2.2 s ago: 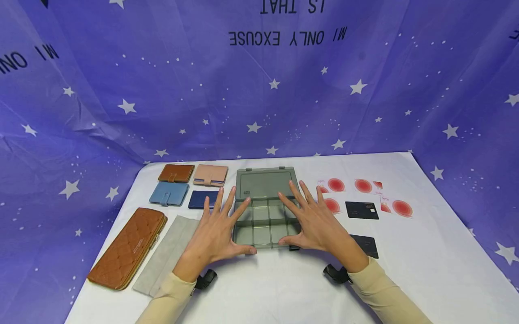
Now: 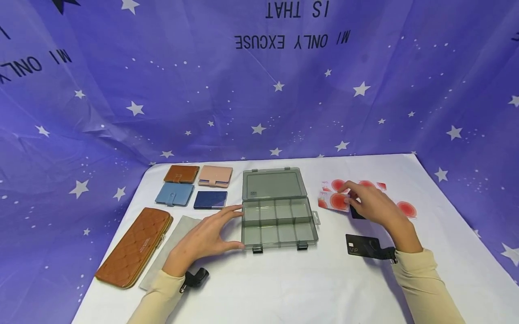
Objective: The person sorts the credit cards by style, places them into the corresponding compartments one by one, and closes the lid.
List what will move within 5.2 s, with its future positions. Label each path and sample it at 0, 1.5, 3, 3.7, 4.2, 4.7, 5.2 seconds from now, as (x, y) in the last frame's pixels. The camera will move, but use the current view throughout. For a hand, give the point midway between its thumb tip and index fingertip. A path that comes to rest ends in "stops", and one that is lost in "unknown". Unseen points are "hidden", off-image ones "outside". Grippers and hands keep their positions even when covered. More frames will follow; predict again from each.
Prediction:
red and white card: (333, 202) (260, 213) (260, 214) (260, 214) (260, 214) (260, 214) hidden
red and white card: (333, 186) (333, 186) (334, 187) (334, 189) (300, 191) (273, 206) (262, 213)
right hand: (343, 197) (267, 211) (340, 189) (341, 183) (309, 187) (281, 202) (272, 210)

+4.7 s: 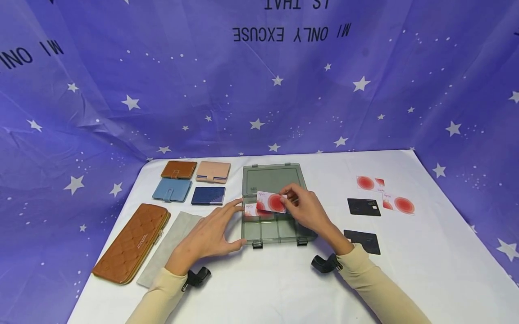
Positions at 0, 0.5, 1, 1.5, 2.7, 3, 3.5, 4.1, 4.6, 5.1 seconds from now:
red and white card: (272, 202) (260, 209) (258, 209) (257, 209) (257, 209) (257, 209) (257, 209) (257, 209) (257, 209) hidden
red and white card: (371, 184) (371, 184) (371, 184) (371, 184) (371, 183) (367, 183) (328, 181) (283, 203) (269, 209) (258, 208)
right hand: (279, 199) (270, 206) (269, 205) (322, 179) (379, 186) (376, 176) (337, 176) (290, 196) (276, 207) (267, 211)

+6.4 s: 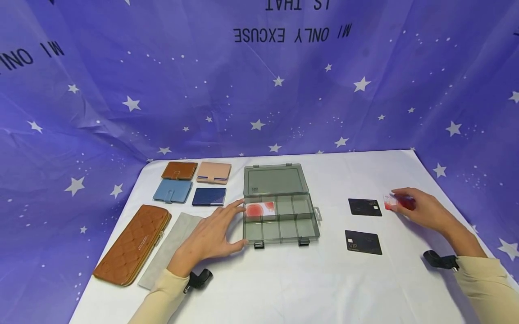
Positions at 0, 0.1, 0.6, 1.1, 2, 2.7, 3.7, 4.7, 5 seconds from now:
red and white card: (400, 202) (400, 204) (403, 204) (373, 188) (282, 204) (263, 209) stops
right hand: (393, 202) (400, 205) (412, 208) (383, 187) (287, 200) (275, 206) (307, 194) (369, 210) (371, 211)

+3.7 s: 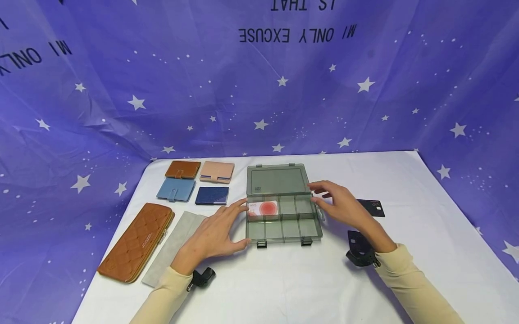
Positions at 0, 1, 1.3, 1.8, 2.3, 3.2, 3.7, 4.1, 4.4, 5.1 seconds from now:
black VIP card: (370, 208) (368, 207) (369, 208) (357, 201) (302, 212) (267, 231) (262, 230) stops
right hand: (310, 194) (372, 211) (375, 211) (365, 197) (311, 207) (274, 228) (271, 228) (281, 227) (314, 217) (372, 240)

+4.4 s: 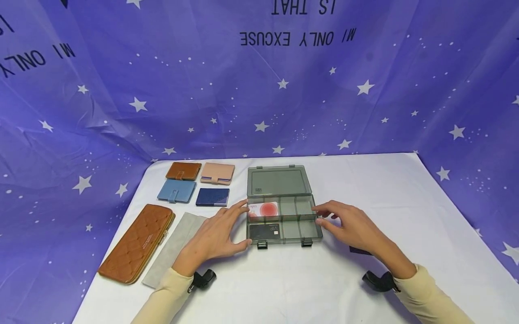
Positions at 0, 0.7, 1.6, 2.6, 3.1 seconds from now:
black VIP card: (361, 248) (366, 244) (361, 236) (273, 231) (267, 231)
right hand: (315, 218) (372, 241) (373, 229) (281, 224) (275, 229)

